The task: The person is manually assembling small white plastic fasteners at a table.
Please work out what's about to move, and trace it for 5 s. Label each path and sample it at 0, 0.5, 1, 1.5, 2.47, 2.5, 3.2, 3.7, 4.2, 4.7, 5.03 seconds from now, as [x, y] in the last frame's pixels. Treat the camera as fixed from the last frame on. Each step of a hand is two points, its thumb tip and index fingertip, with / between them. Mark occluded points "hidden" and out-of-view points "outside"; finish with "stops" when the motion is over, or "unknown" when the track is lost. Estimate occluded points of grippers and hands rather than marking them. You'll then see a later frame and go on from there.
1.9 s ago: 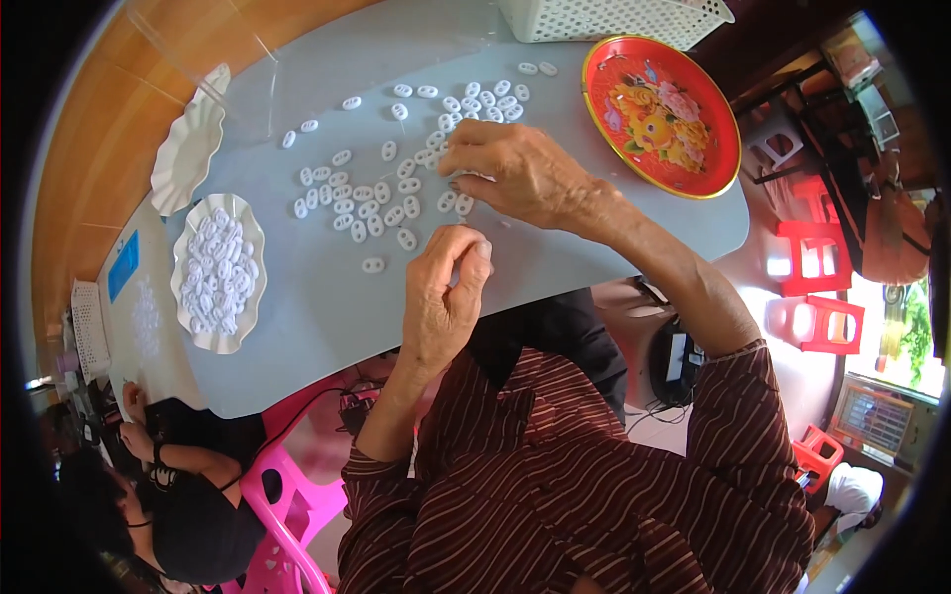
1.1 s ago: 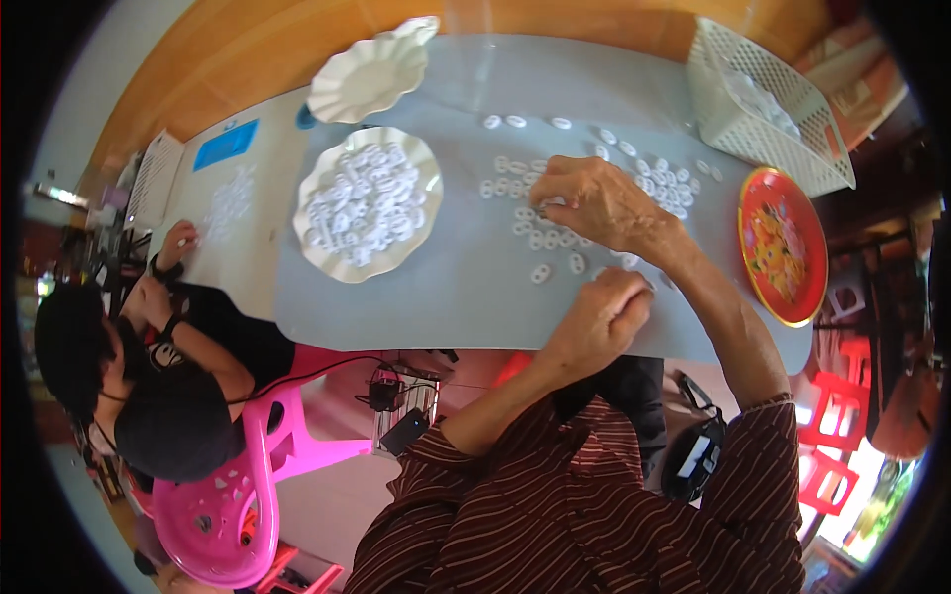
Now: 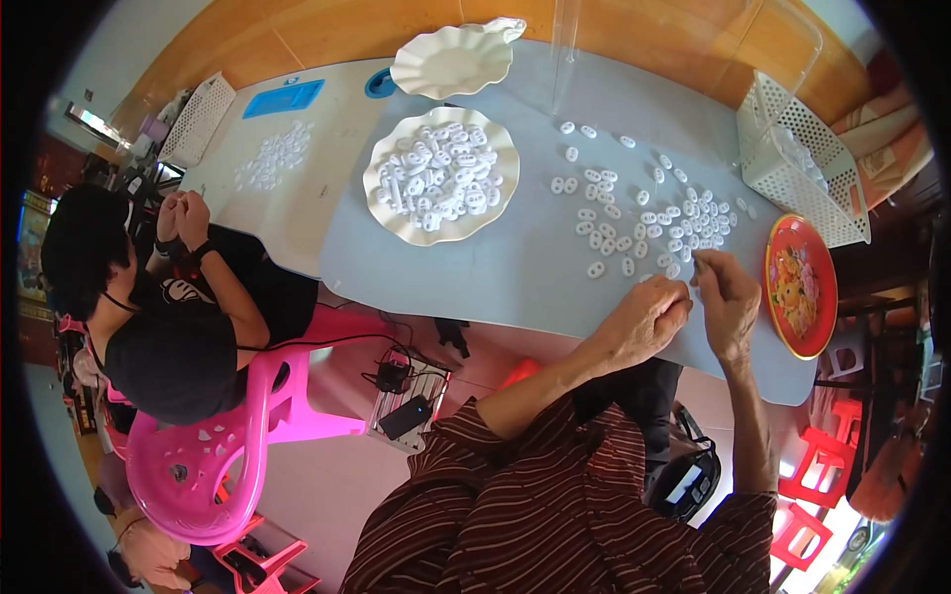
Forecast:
left hand: [683, 306]/[676, 307] [680, 308]/[670, 308] [641, 290]/[641, 285] [603, 306]/[609, 298] [321, 255]/[322, 231] [308, 248]/[309, 226] [295, 197]/[294, 186] [307, 150]/[300, 135] [326, 154]/[328, 141] [348, 139]/[352, 129] [333, 134]/[330, 134]
right hand: [700, 267]/[697, 256] [696, 274]/[691, 265] [686, 281]/[683, 274] [654, 313]/[660, 291] [505, 235]/[509, 228] [505, 229]/[510, 223] [518, 235]/[515, 225] [522, 238]/[518, 227] [525, 236]/[519, 224] [524, 239]/[520, 225] [516, 234]/[514, 222]

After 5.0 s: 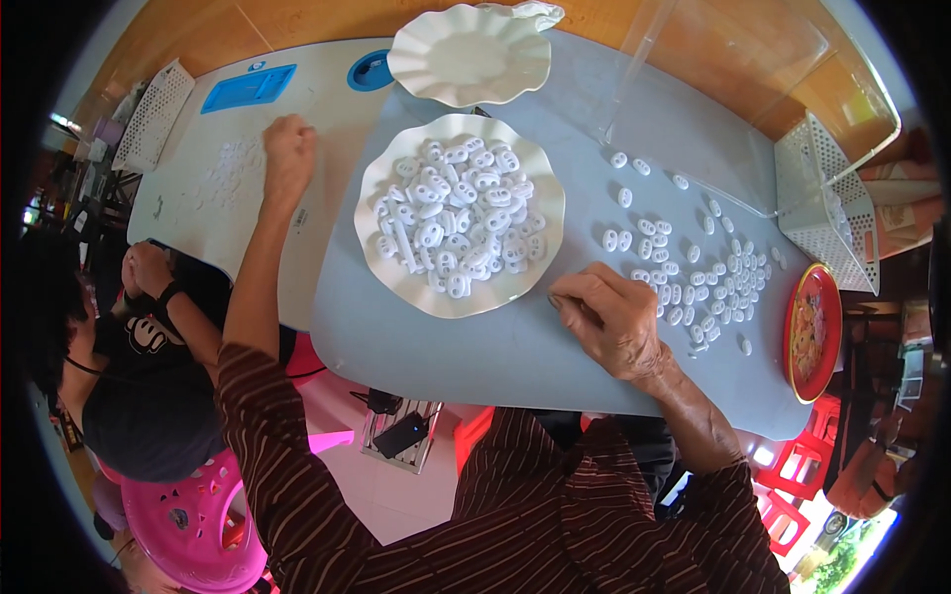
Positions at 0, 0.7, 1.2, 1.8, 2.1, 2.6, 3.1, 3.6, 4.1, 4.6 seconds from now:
left hand: [314, 133]/[310, 134] [418, 317]/[417, 297] [304, 169]/[309, 164] [292, 184]/[294, 181] [527, 379]/[541, 363] [261, 199]/[260, 201] [293, 178]/[282, 185] [293, 185]/[290, 184] stops
right hand: [565, 302]/[566, 292] [540, 344]/[523, 383] [580, 336]/[566, 370] [560, 349]/[542, 378] [565, 308]/[497, 357] [616, 312]/[603, 373] stops

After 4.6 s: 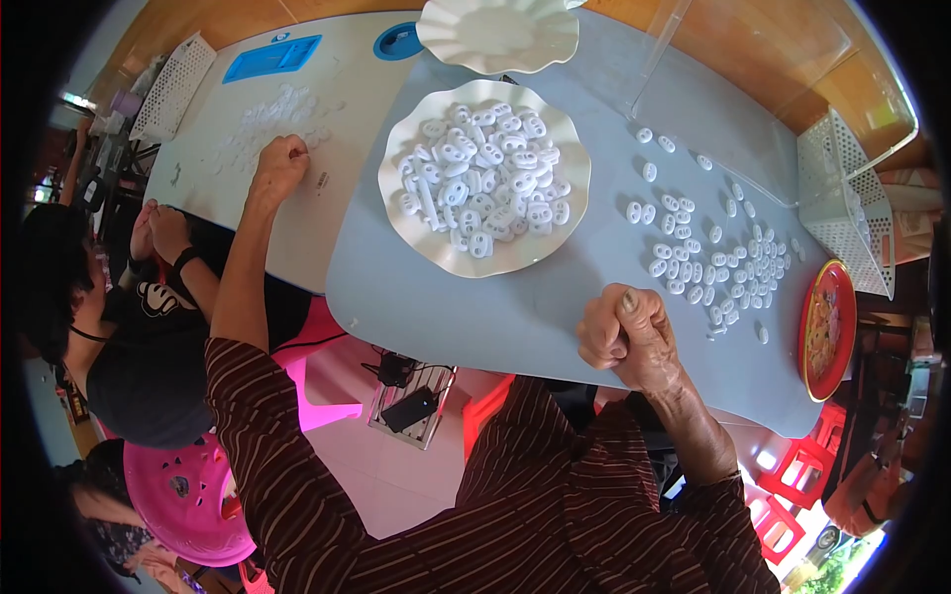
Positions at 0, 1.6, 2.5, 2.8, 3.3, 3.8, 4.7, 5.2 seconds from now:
left hand: [301, 159]/[301, 156] [306, 140]/[315, 130] [319, 129]/[327, 119] [307, 133]/[309, 121] [317, 126]/[321, 117] [323, 121]/[329, 117] [330, 122]/[330, 120] [307, 108]/[317, 102]
right hand: [632, 289]/[611, 348] [661, 289]/[644, 348] stops

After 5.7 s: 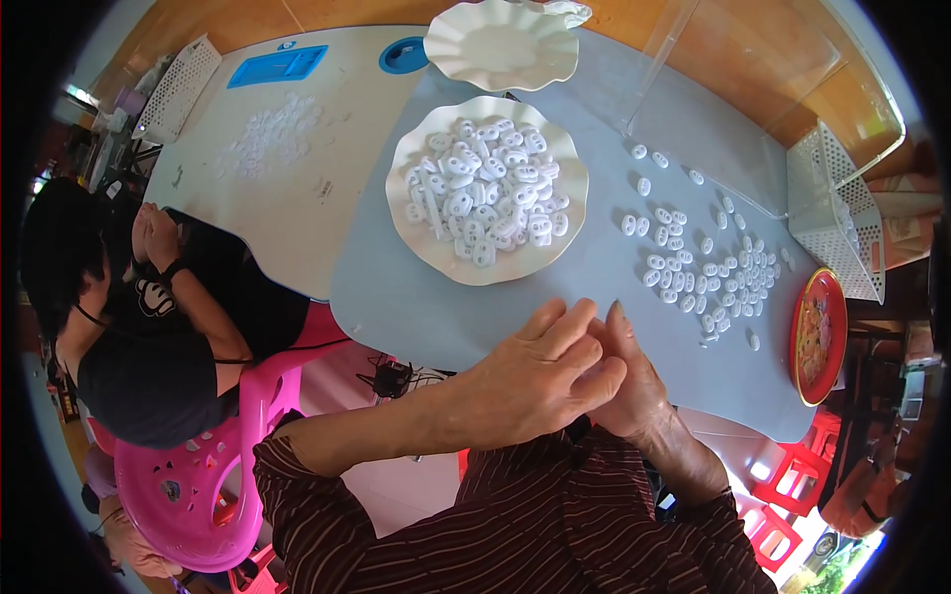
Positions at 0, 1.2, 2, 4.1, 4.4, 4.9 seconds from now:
left hand: [584, 388]/[605, 370] [323, 137]/[327, 133] [334, 137]/[339, 133] [579, 406]/[598, 388] [552, 404]/[565, 389] [367, 197]/[368, 165]
right hand: [628, 294]/[555, 316] [661, 322]/[643, 379] [665, 317]/[647, 371] [632, 312]/[551, 338] [638, 307]/[605, 351] [679, 304]/[666, 357]

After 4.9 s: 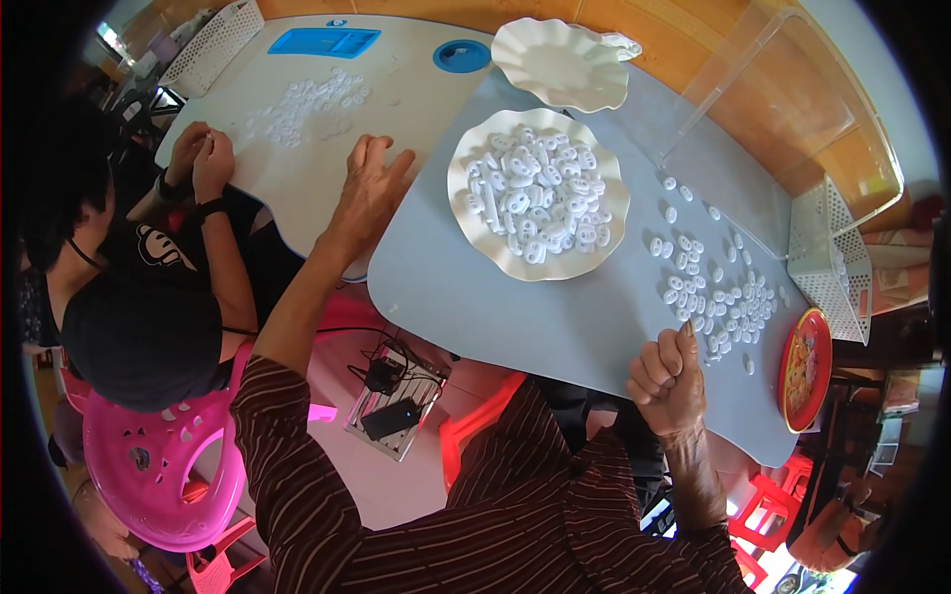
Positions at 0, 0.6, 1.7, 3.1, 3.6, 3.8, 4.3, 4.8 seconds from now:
left hand: [402, 186]/[409, 155] [334, 124]/[342, 109] [346, 130]/[344, 130] [340, 117]/[341, 119] [364, 113]/[357, 115] [353, 112]/[348, 114] [609, 390]/[628, 359] [348, 115]/[350, 111]

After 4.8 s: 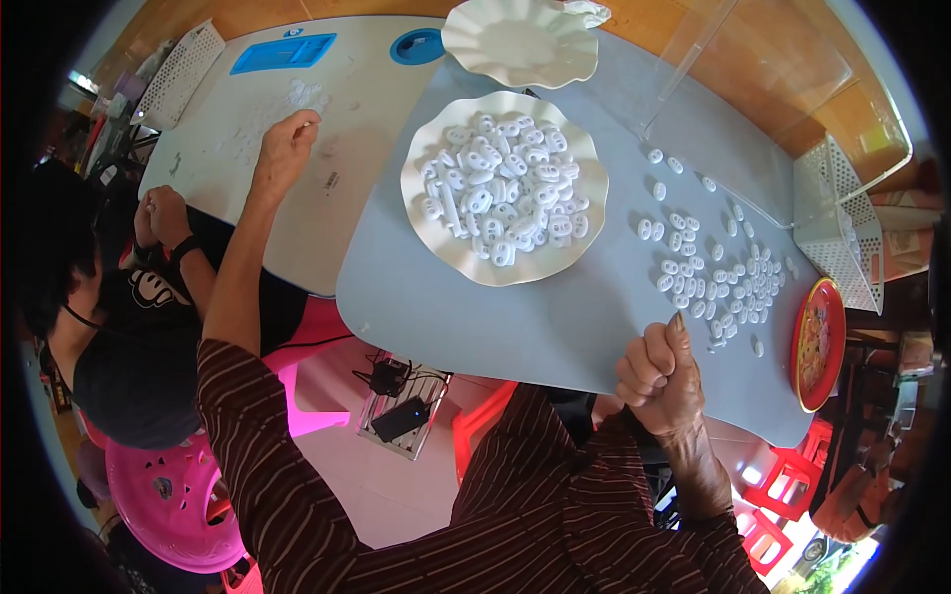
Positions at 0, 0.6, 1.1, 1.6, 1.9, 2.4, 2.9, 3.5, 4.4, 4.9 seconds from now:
handful of small white plastic parts: hidden hidden hidden hidden hidden [657, 401] hidden hidden hidden [739, 337]
cluster of white oval plastic fasteners: [716, 273] [716, 273] [716, 273] [716, 273] [716, 273] [716, 273] [716, 273] [730, 247] [719, 242] [732, 259]
left hand: [311, 126]/[314, 121] [304, 126]/[306, 125] [327, 116]/[323, 103] [339, 109]/[341, 103] [325, 88]/[330, 80] [640, 400]/[673, 390] [741, 396]/[776, 382] [717, 282]/[741, 270] [684, 297]/[718, 291] [702, 337]/[714, 320]
right hand: [684, 310]/[669, 369] [684, 314]/[668, 371] [683, 315]/[667, 372] [684, 318]/[666, 375] [672, 337]/[642, 384] [686, 349]/[634, 369] [793, 376]/[765, 398] [786, 386]/[755, 405] [748, 338]/[740, 355] [754, 316]/[753, 306]

